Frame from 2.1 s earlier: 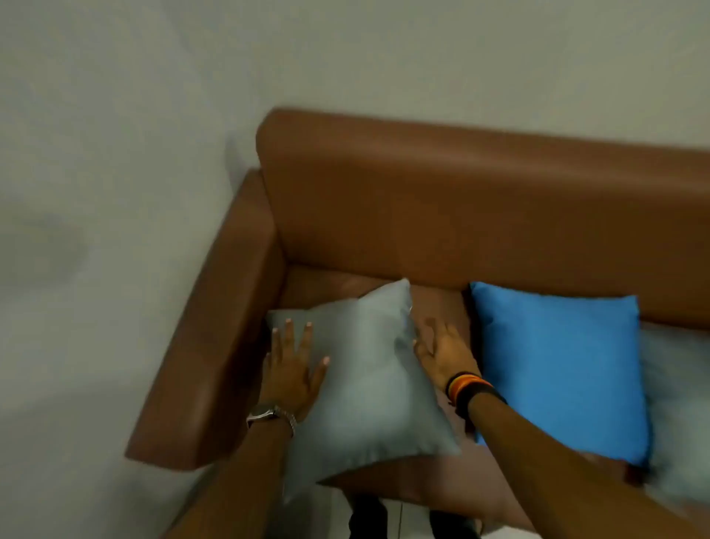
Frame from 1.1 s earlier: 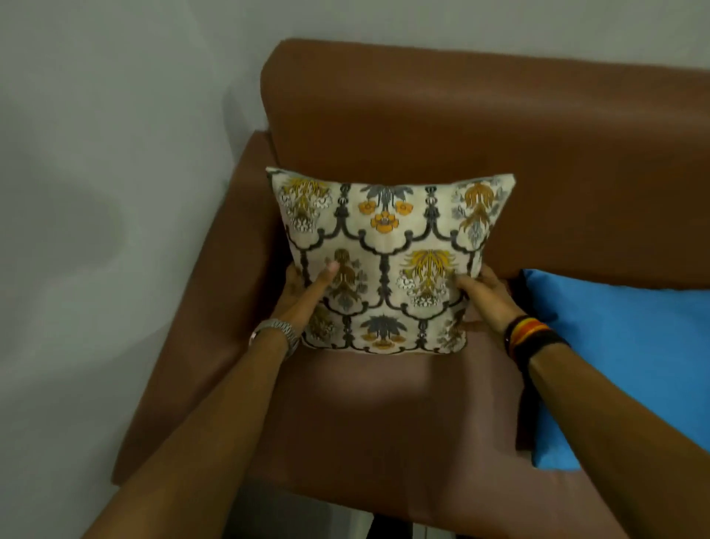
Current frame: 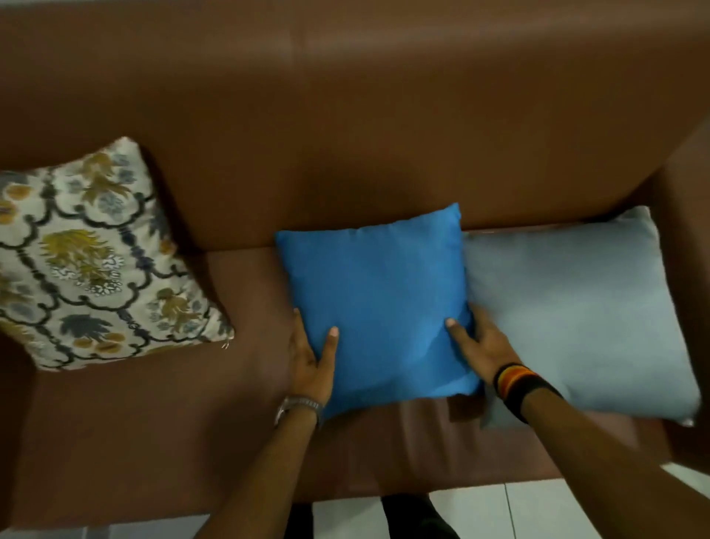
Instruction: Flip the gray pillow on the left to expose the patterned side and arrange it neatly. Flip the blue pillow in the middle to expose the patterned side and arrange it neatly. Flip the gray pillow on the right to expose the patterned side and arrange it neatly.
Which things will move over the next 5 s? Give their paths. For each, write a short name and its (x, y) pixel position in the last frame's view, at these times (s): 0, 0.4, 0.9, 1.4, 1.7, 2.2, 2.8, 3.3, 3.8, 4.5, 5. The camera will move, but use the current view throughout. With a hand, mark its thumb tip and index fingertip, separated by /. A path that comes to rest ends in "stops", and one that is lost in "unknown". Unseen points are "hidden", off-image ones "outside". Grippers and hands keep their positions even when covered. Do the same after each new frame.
blue pillow with fan pattern: (379, 311) (376, 311) (347, 223) (308, 232) (319, 230) (330, 234) stops
cream floral pillow with gray back: (577, 322) (577, 322) (577, 322) (577, 322) (577, 322) (504, 319) (490, 224) (481, 190) (474, 207) (507, 179) (523, 176)
left hand: (334, 325)/(296, 306) (217, 281)/(234, 303) (301, 232)/(260, 225) (255, 232)/(218, 231) (278, 256)/(222, 276) (558, 319)/(493, 317) (479, 214)/(461, 216) (531, 196)/(458, 201) (541, 195)/(486, 208) (580, 199)/(536, 215) (519, 251)/(484, 254)
right hand: (445, 319)/(464, 304) (512, 257)/(472, 280) (399, 202)/(426, 201) (364, 216)/(389, 202) (433, 226)/(456, 203) (646, 313)/(651, 302) outside (697, 159)/(675, 156) (671, 166)/(655, 161) outside/(697, 137) outside

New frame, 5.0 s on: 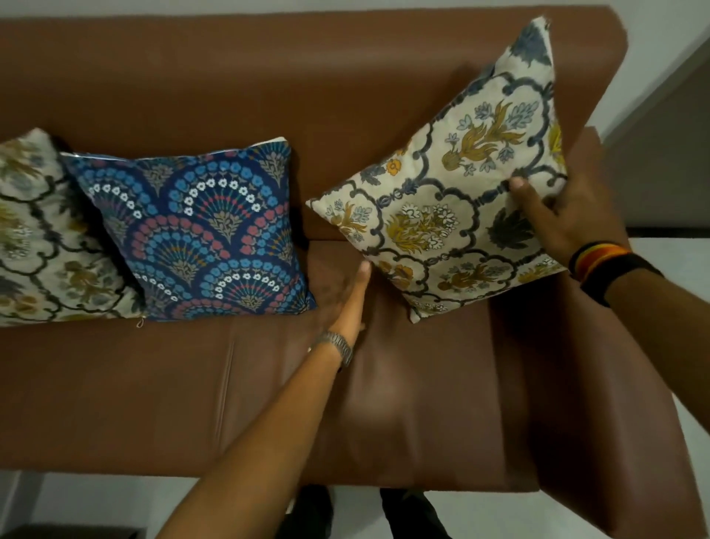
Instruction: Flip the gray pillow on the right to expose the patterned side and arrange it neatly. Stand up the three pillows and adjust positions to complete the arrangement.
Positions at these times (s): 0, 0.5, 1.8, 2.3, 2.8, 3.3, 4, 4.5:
cream floral pillow with gray back: (28, 233) (28, 233) (28, 233) (28, 233) (33, 229) outside outside outside
blue pillow with fan pattern: (197, 231) (167, 227) (120, 190) (11, 194) outside stops
cream floral pillow with gray back: (455, 200) (442, 213) stops
left hand: (363, 261)/(354, 263) (110, 250)/(98, 257) (139, 240)/(194, 256) (101, 240)/(150, 264) outside outside outside outside
right hand: (511, 176)/(538, 170) (230, 225)/(263, 233) (147, 143)/(226, 127) (142, 155)/(220, 127) outside/(93, 222) outside outside outside

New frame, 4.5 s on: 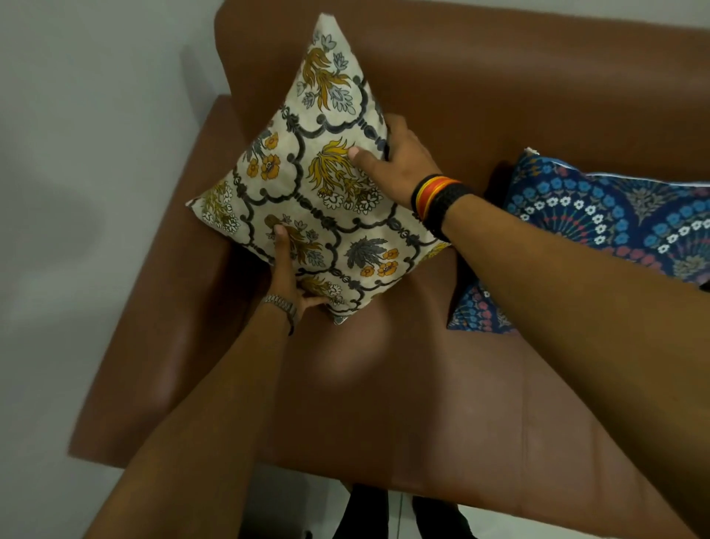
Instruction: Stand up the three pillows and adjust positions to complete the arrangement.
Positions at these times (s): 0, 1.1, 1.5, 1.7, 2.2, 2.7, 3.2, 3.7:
cream floral pillow with gray back: (319, 194) (401, 198) stops
blue pillow with fan pattern: (616, 239) outside outside outside outside outside outside outside
left hand: (284, 221)/(299, 240) (587, 246)/(515, 235) (591, 260)/(562, 268) (571, 280)/(551, 282) (595, 246)/(560, 259) (568, 253)/(557, 262) (569, 256)/(547, 272) (619, 266)/(533, 268)
right hand: (344, 144)/(373, 125) (690, 259)/(700, 249) outside outside outside (692, 172)/outside (684, 196)/outside outside

